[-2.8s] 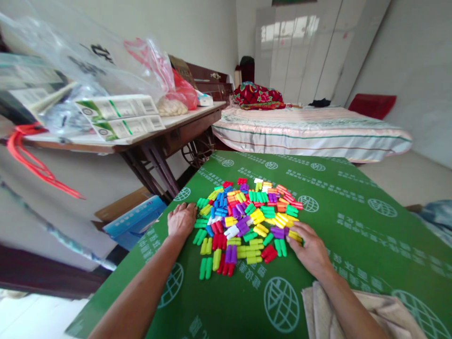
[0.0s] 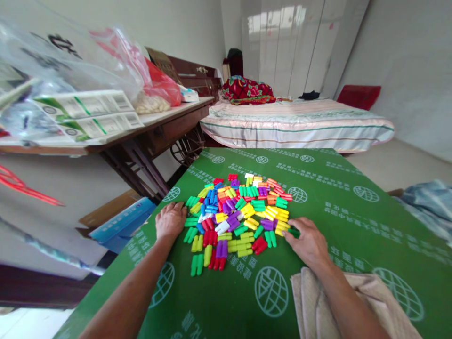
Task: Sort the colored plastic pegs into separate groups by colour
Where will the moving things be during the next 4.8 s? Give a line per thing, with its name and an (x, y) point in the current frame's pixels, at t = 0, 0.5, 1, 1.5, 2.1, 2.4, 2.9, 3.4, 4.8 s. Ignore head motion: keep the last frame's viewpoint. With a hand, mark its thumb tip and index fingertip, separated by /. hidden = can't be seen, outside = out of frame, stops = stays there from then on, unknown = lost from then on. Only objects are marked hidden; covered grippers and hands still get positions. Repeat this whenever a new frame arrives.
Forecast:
yellow plastic peg: (282, 228) (282, 228) (284, 231) (280, 235) (278, 237) (277, 235) (274, 233) (274, 234) (274, 238)
green plastic peg: (294, 232) (290, 234) (292, 237) (290, 240) (288, 242) (287, 241) hidden hidden hidden
right hand: (286, 230)/(286, 224) (283, 234)/(284, 225) (284, 237)/(284, 228) (283, 240)/(280, 230) (279, 243)/(276, 230) (278, 240)/(275, 229) (273, 236)/(275, 222) (273, 237)/(270, 221) (271, 225)/(271, 216)

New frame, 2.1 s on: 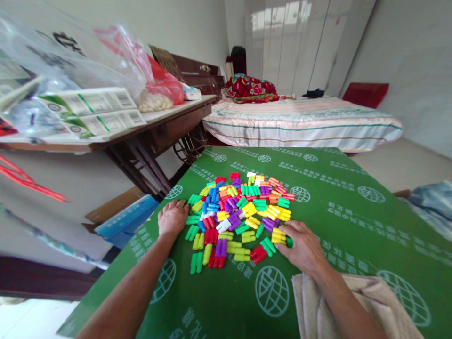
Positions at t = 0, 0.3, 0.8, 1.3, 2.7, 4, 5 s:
right hand: (280, 242)/(277, 229) (279, 239)/(277, 228) (274, 235)/(276, 221) (274, 236)/(271, 220) (273, 225)/(273, 215) (278, 220)/(275, 221) (288, 221)/(287, 221)

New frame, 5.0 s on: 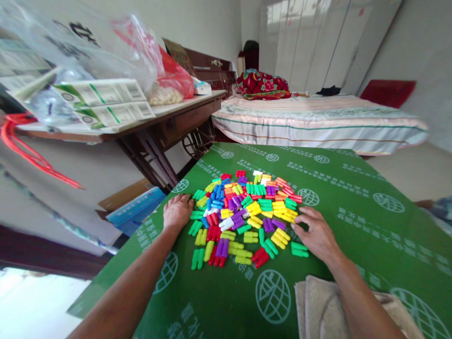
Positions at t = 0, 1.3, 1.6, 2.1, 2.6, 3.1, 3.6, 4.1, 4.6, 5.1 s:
green plastic peg: (299, 250) (296, 230) (293, 229) (291, 228) hidden hidden hidden (292, 229) stops
right hand: (294, 224)/(293, 224) (294, 234)/(293, 229) (294, 234)/(294, 228) (291, 230)/(293, 227) (281, 226)/(280, 226) (286, 222)/(283, 219) (285, 225)/(284, 222) (293, 235)/(296, 228) stops

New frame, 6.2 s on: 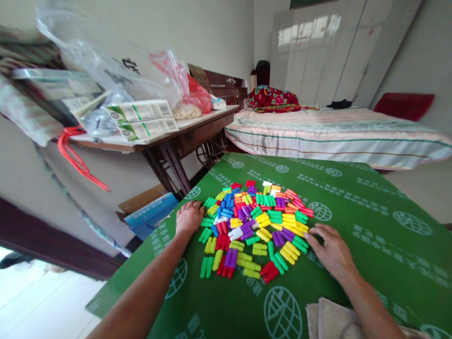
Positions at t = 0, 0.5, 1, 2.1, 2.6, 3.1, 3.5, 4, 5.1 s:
lime green plastic peg: (248, 199) (248, 199) (248, 199) (248, 199) (248, 199) (244, 196) (242, 194) (231, 191) (266, 229)
left hand: (203, 208)/(201, 204) (202, 208)/(201, 205) (202, 209)/(202, 206) (199, 210)/(201, 208) (244, 202)/(246, 196) unknown
right hand: (307, 234)/(307, 234) (305, 235)/(306, 235) (306, 236)/(309, 235) (307, 235)/(308, 232) (306, 235)/(307, 232) (305, 234)/(305, 232) (305, 234)/(304, 233) (305, 234)/(305, 234) (284, 249)/(286, 232)

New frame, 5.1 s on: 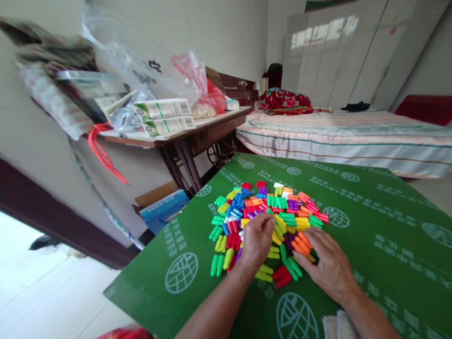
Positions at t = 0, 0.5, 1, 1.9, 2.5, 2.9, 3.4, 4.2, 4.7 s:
lime green plastic peg: (278, 229) (282, 235) (275, 239) stops
orange plastic peg: (302, 244) (298, 243) (296, 247) (296, 251) stops
orange plastic peg: (256, 201) (256, 201) (256, 201) (256, 201) (257, 202) (254, 203) (253, 203) (251, 205) (258, 215)
left hand: (274, 220)/(277, 224) (280, 229)/(283, 236) (266, 219)/(270, 219) (251, 213)/(254, 202) (251, 214)/(249, 203) (248, 210)/(248, 206) (247, 211)/(247, 210) (248, 213)/(248, 209) (257, 221)/(257, 217)
right hand: (297, 251)/(299, 234) (294, 253)/(297, 235) (291, 253)/(295, 233) (299, 243)/(304, 231) (300, 242)/(304, 232) stops

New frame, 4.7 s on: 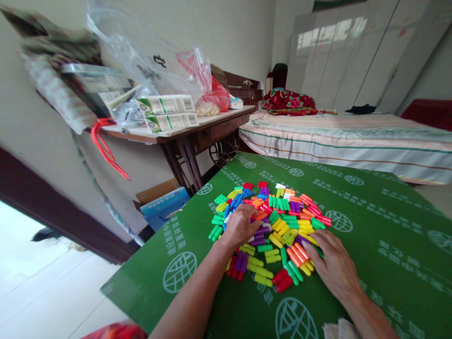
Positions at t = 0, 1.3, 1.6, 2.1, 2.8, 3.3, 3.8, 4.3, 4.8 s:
orange plastic peg: (259, 216) (269, 230) stops
left hand: (258, 222)/(258, 218) (223, 204)/(221, 204) (224, 205)/(223, 205) (238, 210)/(237, 202) (242, 214)/(245, 213) (241, 215)/(245, 215) (242, 215)/(245, 215) (242, 216)/(247, 216) (240, 212)/(245, 209)

